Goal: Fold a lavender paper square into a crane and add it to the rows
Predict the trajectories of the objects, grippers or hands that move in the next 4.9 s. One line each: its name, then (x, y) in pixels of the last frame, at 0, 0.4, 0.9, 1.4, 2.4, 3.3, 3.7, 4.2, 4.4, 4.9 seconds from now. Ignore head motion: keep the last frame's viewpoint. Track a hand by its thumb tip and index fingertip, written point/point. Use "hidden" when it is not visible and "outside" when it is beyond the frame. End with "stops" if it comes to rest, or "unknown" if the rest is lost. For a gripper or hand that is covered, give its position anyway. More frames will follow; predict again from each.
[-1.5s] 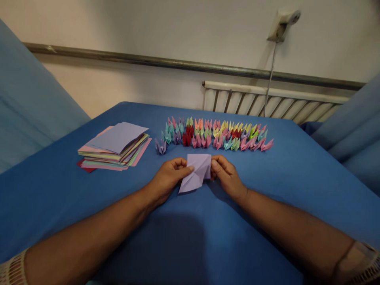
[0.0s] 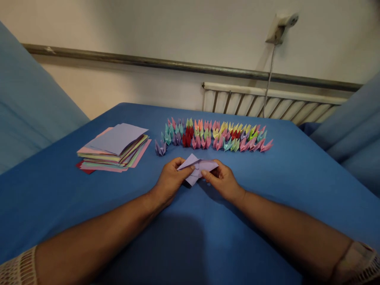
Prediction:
folded lavender paper: (197, 169) (197, 169) (198, 171) (198, 174) (197, 173) (201, 174) (203, 173) (203, 174) (203, 173) (214, 173)
left hand: (196, 166)/(189, 167) (196, 169)/(196, 154) (197, 170)/(196, 167) (198, 174)/(197, 170) (192, 175)/(196, 164) (194, 204)/(207, 184) (194, 204)/(207, 182) (196, 195)/(204, 179) (197, 191)/(203, 181) (212, 175)/(214, 172)
right hand: (202, 171)/(203, 169) (204, 168)/(202, 172) (209, 164)/(204, 169) (213, 161)/(207, 165) (206, 171)/(207, 168) (211, 202)/(206, 179) (210, 201)/(204, 181) (210, 199)/(207, 177) (216, 196)/(214, 175) (222, 192)/(216, 174)

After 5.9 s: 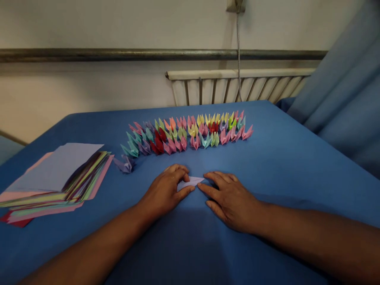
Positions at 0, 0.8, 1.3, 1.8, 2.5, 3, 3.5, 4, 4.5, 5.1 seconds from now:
folded lavender paper: (189, 182) (191, 183) (194, 182) (194, 182) (194, 182) (194, 181) (195, 181) (194, 181) (186, 183) (182, 186)
left hand: (193, 187)/(189, 182) (190, 183)/(192, 178) (191, 185)/(191, 182) (191, 185)/(191, 186) (191, 186)/(191, 185) (189, 188)/(194, 183) (189, 188)/(194, 183) (187, 189)/(193, 183) (179, 194)/(184, 184) (174, 205)/(184, 194)
right hand: (209, 202)/(198, 185) (208, 202)/(199, 182) (207, 202)/(198, 181) (208, 202)/(201, 183) (204, 203)/(201, 175) (204, 204)/(202, 176) (203, 204)/(200, 177) (202, 204)/(198, 175) (198, 198)/(200, 173) (189, 205)/(188, 179)

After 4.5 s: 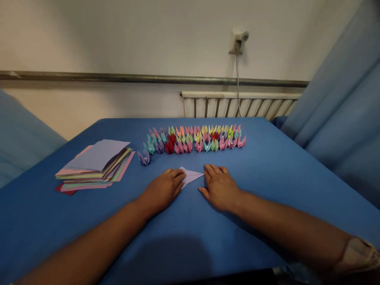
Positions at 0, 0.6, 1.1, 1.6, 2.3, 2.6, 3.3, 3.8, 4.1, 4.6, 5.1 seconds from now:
left hand: (184, 183)/(188, 177) (179, 190)/(187, 184) (180, 180)/(187, 175) (185, 180)/(184, 184) (186, 182)/(187, 182) (187, 178)/(188, 177) (184, 175)/(181, 171) (183, 182)/(185, 164) (187, 187)/(191, 185) (187, 187)/(188, 188) (188, 183)/(184, 185)
right hand: (198, 187)/(201, 169) (191, 192)/(191, 174) (190, 183)/(188, 175) (190, 179)/(190, 181) (193, 173)/(195, 167) (189, 179)/(189, 171) (189, 182)/(191, 174) (196, 176)/(198, 165) (197, 177)/(197, 166) (198, 187)/(198, 185) (200, 183)/(202, 185)

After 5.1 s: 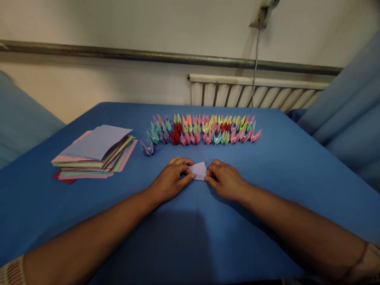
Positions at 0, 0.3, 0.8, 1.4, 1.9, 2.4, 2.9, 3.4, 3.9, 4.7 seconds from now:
folded lavender paper: (198, 170) (198, 170) (202, 171) (200, 170) (200, 171) (200, 176) (201, 177) (198, 176) (198, 174) (193, 178)
left hand: (194, 177)/(190, 179) (193, 176)/(189, 178) (193, 182)/(201, 180) (193, 185)/(204, 180) (193, 180)/(200, 179) (193, 182)/(199, 178) (200, 197)/(203, 184) (195, 191)/(197, 184) (191, 182)/(192, 183) (184, 193)/(192, 190)
right hand: (207, 178)/(209, 180) (207, 178)/(210, 180) (215, 172)/(214, 176) (207, 177)/(210, 164) (205, 168)/(197, 157) (209, 181)/(201, 176) (216, 176)/(202, 175) (206, 184)/(203, 183) (205, 177)/(206, 177) (205, 190)/(192, 180)

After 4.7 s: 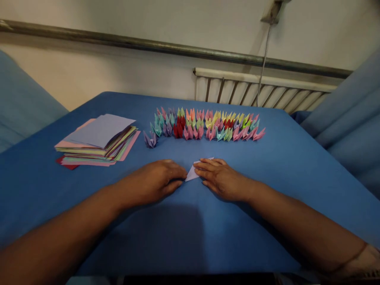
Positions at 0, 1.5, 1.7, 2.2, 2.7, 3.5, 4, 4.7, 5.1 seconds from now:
folded lavender paper: (194, 171) (198, 183) (199, 183) (198, 181) (197, 181) (197, 181) (199, 180) (208, 152) (205, 157)
left hand: (184, 185)/(192, 182) (193, 185)/(193, 188) (197, 188)/(193, 186) (193, 179)/(189, 184) (185, 192)/(195, 182) (193, 189)/(193, 189) (195, 179)/(197, 170) (208, 152)/(201, 154) (209, 161)/(205, 159)
right hand: (204, 184)/(192, 173) (203, 188)/(197, 180) (202, 181)/(198, 179) (199, 174)/(201, 174) (201, 172)/(204, 172) (200, 172)/(204, 168) (205, 165)/(204, 167) (205, 158)/(206, 156) (206, 158)/(211, 163)

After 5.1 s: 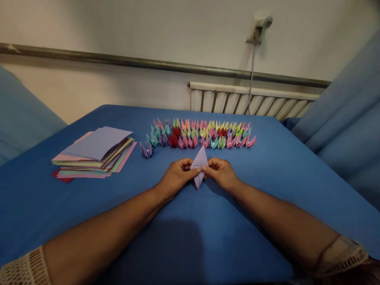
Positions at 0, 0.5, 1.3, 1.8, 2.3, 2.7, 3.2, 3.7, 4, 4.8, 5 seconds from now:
folded lavender paper: (199, 166) (199, 164) (195, 165) (198, 167) (193, 160) (192, 160) (192, 162) stops
left hand: (203, 170)/(200, 168) (199, 166)/(197, 169) (196, 160)/(196, 164) (198, 169)/(198, 164) (189, 162)/(188, 159) (189, 161)/(189, 158) (191, 162)/(191, 157) (190, 160)/(193, 158) (190, 160)/(192, 157) (189, 160)/(197, 158) (190, 160)/(196, 157)
right hand: (200, 167)/(206, 172) (207, 158)/(208, 168) (198, 174)/(200, 165) (205, 161)/(206, 169) (199, 173)/(200, 167) (207, 159)/(203, 167) (205, 162)/(204, 171) stops

